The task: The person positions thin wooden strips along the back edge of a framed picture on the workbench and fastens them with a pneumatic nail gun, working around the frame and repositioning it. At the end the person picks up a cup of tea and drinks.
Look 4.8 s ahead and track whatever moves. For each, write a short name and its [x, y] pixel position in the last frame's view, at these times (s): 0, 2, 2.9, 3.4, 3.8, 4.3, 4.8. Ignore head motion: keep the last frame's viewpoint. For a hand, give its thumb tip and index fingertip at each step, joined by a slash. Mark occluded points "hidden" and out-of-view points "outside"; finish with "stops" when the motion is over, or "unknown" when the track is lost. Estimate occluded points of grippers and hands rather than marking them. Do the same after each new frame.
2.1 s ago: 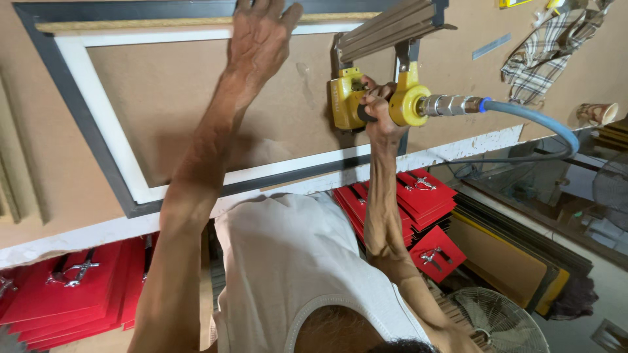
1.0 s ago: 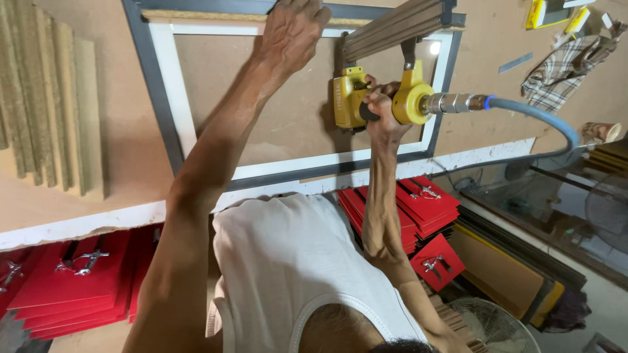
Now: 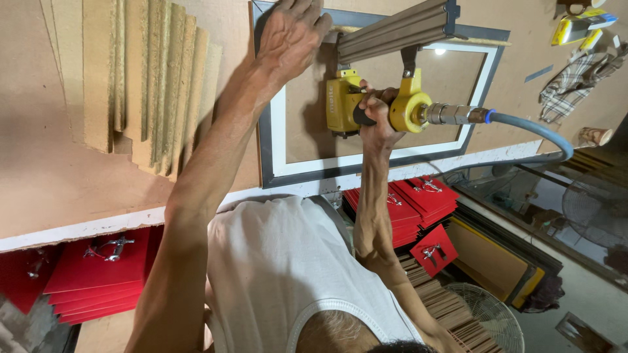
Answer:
yellow pneumatic nail gun: [378, 86] [402, 58] [405, 57] [333, 8] [327, 20] [332, 22] [315, 92]
dark picture frame with white mat and glass: [378, 98] [343, 110] [343, 110] [343, 110] [343, 110] [343, 110] [358, 128]
long thin wooden strip: [388, 34] [376, 47] stops
short thin wooden strip: hidden hidden [234, 85] [243, 86] [249, 88] [251, 90] [254, 115]
right hand: [375, 102]/[384, 97] [400, 66]/[409, 59] [405, 71]/[414, 66] [346, 30]/[354, 28] [340, 34]/[347, 32] [342, 40]/[348, 35] [330, 107]/[340, 104]

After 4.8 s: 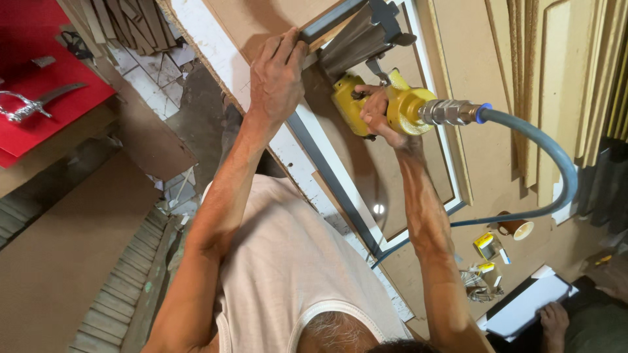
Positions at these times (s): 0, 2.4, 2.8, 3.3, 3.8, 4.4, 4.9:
yellow pneumatic nail gun: [375, 88] [424, 300] [425, 307] [427, 310] [425, 310] [420, 303] [429, 304]
dark picture frame with white mat and glass: [378, 142] [435, 184] [388, 168] [395, 181] stops
long thin wooden strip: [446, 98] [412, 203] [335, 203] [343, 225] stops
short thin wooden strip: [316, 49] [496, 246] [422, 241] [421, 252] stops
long thin wooden strip: hidden hidden hidden [546, 106] [526, 120] [481, 90] [458, 95]
left hand: [291, 63]/[297, 40] [455, 214]/[458, 208] [410, 230]/[416, 235] [505, 102]/[524, 104] [522, 86]/[525, 89] [459, 76]/[479, 62] [454, 97]/[464, 96]
right hand: [369, 113]/[379, 117] [405, 282]/[421, 283] [403, 286]/[410, 291] [410, 292]/[414, 297] [398, 294]/[402, 298] [408, 305]/[404, 303] [395, 298]/[393, 296]

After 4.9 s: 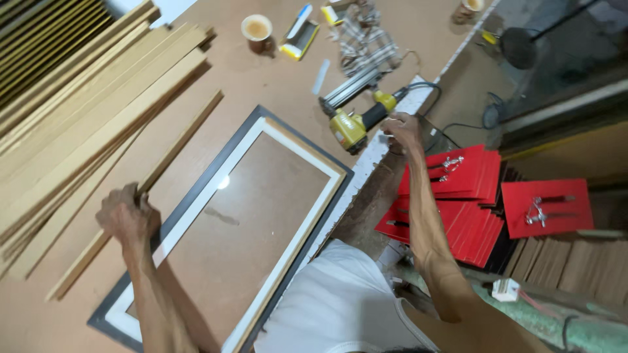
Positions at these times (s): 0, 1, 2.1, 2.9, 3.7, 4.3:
long thin wooden strip: [137, 194] [152, 172] [135, 205] [147, 188] [147, 182] [146, 179]
brown paper cup of tea: [258, 33] [258, 33] [256, 39] [251, 42] [326, 56] [365, 77]
left hand: [144, 191]/[138, 184] [144, 181]/[134, 184] [149, 195]/[138, 204] [148, 195]/[135, 204] [143, 195]/[128, 207] [141, 195]/[126, 206]
right hand: [382, 120]/[384, 117] [386, 235]/[377, 219] [258, 55]/[258, 58] [258, 53]/[256, 62] [345, 70]/[341, 80] [385, 88]/[372, 99]

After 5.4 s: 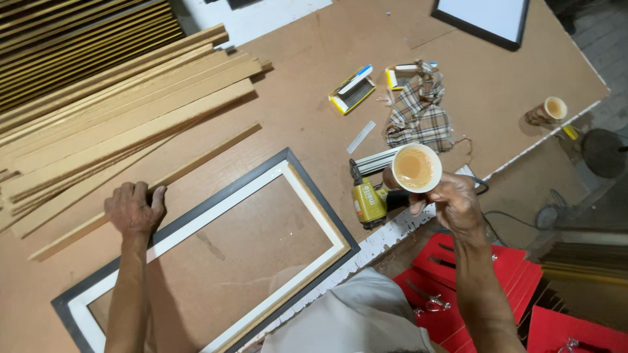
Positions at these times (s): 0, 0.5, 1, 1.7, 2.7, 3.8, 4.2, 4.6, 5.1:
long thin wooden strip: [147, 191] [147, 189] [146, 192] [167, 179] [147, 190] stops
brown paper cup of tea: [414, 170] [413, 172] [414, 173] [415, 179] [413, 226] [416, 297] stops
left hand: [164, 186]/[147, 194] [165, 184]/[149, 192] [162, 188]/[147, 193] [161, 188]/[145, 195] [160, 189]/[146, 197] [153, 198]/[139, 207] stops
right hand: [436, 191]/[417, 187] [431, 195]/[415, 191] [433, 195]/[415, 191] [432, 200]/[410, 193] [435, 239]/[410, 229] [460, 321]/[460, 318] [448, 323]/[464, 319] [454, 326]/[476, 326] [452, 334]/[478, 326]

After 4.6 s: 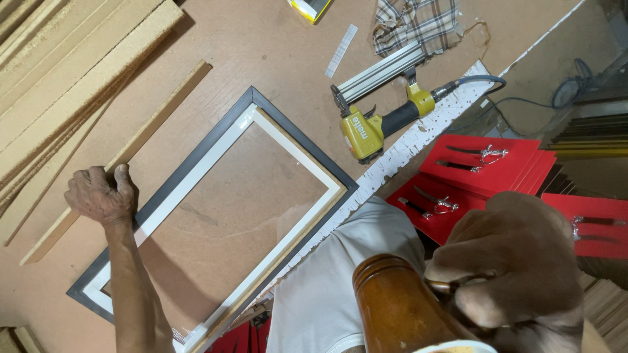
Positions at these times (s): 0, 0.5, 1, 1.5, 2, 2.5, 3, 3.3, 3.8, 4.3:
yellow pneumatic nail gun: [383, 114] [383, 114] [383, 114] [383, 114] [383, 114] [383, 114] [390, 106] [385, 105] [391, 119] [345, 137]
dark picture frame with white mat and glass: [214, 224] [214, 224] [214, 224] [214, 224] [214, 224] [214, 224] [214, 224] [214, 224] [214, 224] [197, 235]
long thin wooden strip: [118, 163] [116, 163] [119, 163] [124, 162] [123, 167] [124, 164] [154, 176] [180, 184] [184, 189] [185, 194]
brown paper cup of tea: [410, 312] [412, 314] [377, 228] [307, 24] [307, 30] stops
left hand: [123, 168]/[113, 183] [123, 171]/[114, 183] [124, 171]/[115, 184] [128, 174]/[117, 185] [131, 175]/[120, 184] [131, 168]/[121, 173] [157, 180]/[148, 179] [185, 186]/[176, 186] [204, 161]/[206, 154] [214, 160]/[215, 144]
right hand: [464, 314]/[492, 307] [462, 327]/[494, 306] [428, 209]/[418, 203] [336, 39]/[336, 52] [332, 42]/[325, 50] [399, 51]/[399, 51] [416, 103]/[414, 101] [404, 88]/[405, 86] [420, 101]/[426, 98] [374, 145]/[374, 142]

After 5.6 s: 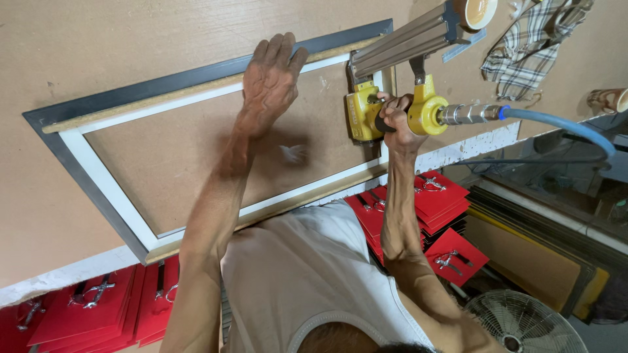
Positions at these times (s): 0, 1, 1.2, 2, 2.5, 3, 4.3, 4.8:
yellow pneumatic nail gun: [392, 98] [323, 112] [322, 112] [215, 144] [227, 146] [263, 100] [229, 95] [144, 94]
dark picture frame with white mat and glass: [221, 137] [223, 148] [228, 144] [222, 152] [233, 146] [202, 148] stops
long thin wooden strip: [221, 83] [206, 84] [210, 81] [184, 87] [195, 83] [167, 96] stops
short thin wooden strip: hidden hidden hidden hidden hidden outside [108, 157] [112, 155]
left hand: [287, 72]/[298, 49] [230, 75]/[237, 65] [226, 73]/[235, 66] [160, 98]/[165, 82] [168, 97]/[174, 82] [6, 134]/outside [122, 161]/[95, 152] [130, 157]/[95, 150]
right hand: [393, 111]/[399, 113] [331, 125]/[338, 124] [330, 128]/[336, 122] [236, 155]/[240, 154] [248, 159]/[255, 153] [282, 105]/[286, 94] [251, 104]/[248, 98] [181, 100]/[179, 94]

